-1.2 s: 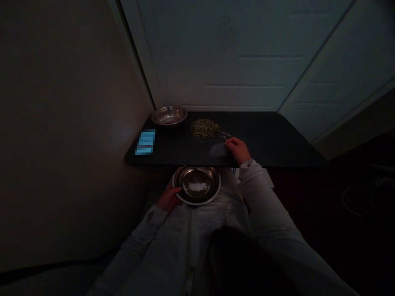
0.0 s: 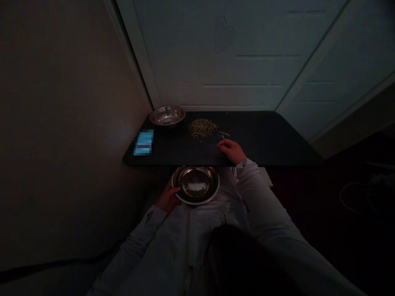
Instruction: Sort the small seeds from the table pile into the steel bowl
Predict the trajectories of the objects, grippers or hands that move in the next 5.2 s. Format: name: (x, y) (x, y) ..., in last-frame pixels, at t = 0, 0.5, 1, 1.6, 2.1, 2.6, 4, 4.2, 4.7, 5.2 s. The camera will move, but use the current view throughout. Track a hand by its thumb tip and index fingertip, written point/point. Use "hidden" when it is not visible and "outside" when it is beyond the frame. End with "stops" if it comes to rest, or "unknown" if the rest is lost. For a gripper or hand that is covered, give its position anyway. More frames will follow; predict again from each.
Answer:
clear plastic scraper: (211, 150) (213, 149) (211, 149) (207, 155) (205, 155) (206, 146) (201, 156) (204, 149) (207, 143) (219, 142)
right hand: (219, 148)/(217, 147) (221, 146)/(219, 146) (218, 148)/(216, 147) (215, 154)/(213, 153) (215, 153)/(212, 152) (215, 147)/(212, 144) (210, 156)/(207, 153) (213, 150)/(212, 148) (212, 146)/(213, 145) (224, 145)/(225, 144)

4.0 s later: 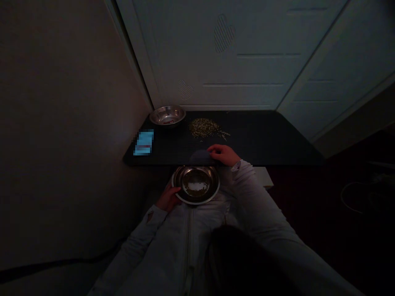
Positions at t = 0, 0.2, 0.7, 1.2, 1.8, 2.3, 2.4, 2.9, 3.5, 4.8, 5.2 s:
clear plastic scraper: (201, 156) (204, 149) (207, 143) (219, 142) (224, 140) (221, 136) (220, 136) (216, 139) (220, 143) (206, 155) (205, 156)
right hand: (210, 156)/(207, 153) (213, 149)/(212, 148) (211, 146)/(213, 145) (224, 145)/(225, 144) (231, 139)/(232, 138) (228, 138)/(228, 136) (227, 138)/(226, 137) (225, 140)/(224, 139) (230, 143)/(229, 143) (216, 155)/(215, 155) (214, 156)/(213, 155)

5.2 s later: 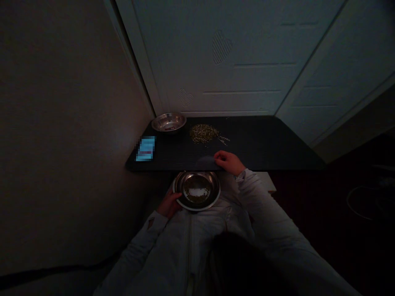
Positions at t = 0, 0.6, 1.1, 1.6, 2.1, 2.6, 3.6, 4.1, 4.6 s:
clear plastic scraper: (206, 161) (207, 161) (211, 149) (223, 143) (217, 140) (215, 143) (206, 149) (205, 153) (210, 151)
right hand: (215, 161)/(213, 160) (214, 162)/(215, 161) (218, 150)/(220, 151) (229, 145)/(231, 145) (223, 141)/(224, 141) (220, 143)/(219, 142) (215, 149)/(215, 149) (214, 151)/(215, 151) (220, 153)/(220, 150)

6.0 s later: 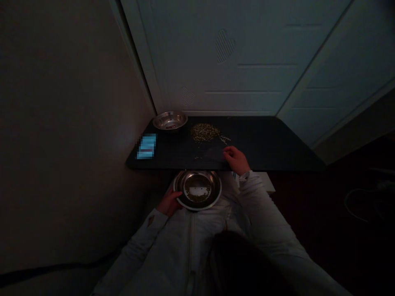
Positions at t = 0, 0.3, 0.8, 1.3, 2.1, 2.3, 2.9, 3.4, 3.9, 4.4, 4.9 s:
clear plastic scraper: (214, 155) (212, 157) (210, 159) (215, 153) (212, 155) (212, 154) (210, 155) (209, 155) (208, 154) stops
right hand: (223, 154)/(222, 152) (222, 157)/(220, 156) (218, 160)/(217, 159) (223, 154)/(222, 152) (221, 155)/(221, 154) (221, 155)/(220, 154) (219, 156)/(218, 155) (218, 156)/(217, 154) (217, 156)/(216, 154) (214, 150)/(213, 150) (214, 151)/(214, 151)

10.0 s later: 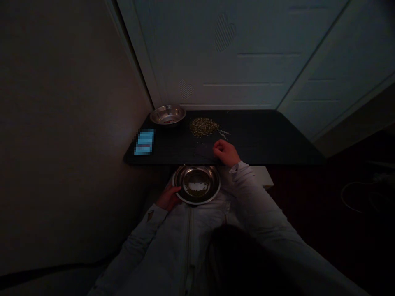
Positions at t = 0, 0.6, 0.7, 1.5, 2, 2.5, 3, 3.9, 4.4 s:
right hand: (214, 150)/(215, 150) (214, 151)/(214, 151) (214, 151)/(215, 150) (216, 148)/(216, 148) (220, 144)/(221, 144) (217, 144)/(217, 144) (216, 145)/(216, 145) (215, 145)/(214, 145) (211, 144)/(210, 144)

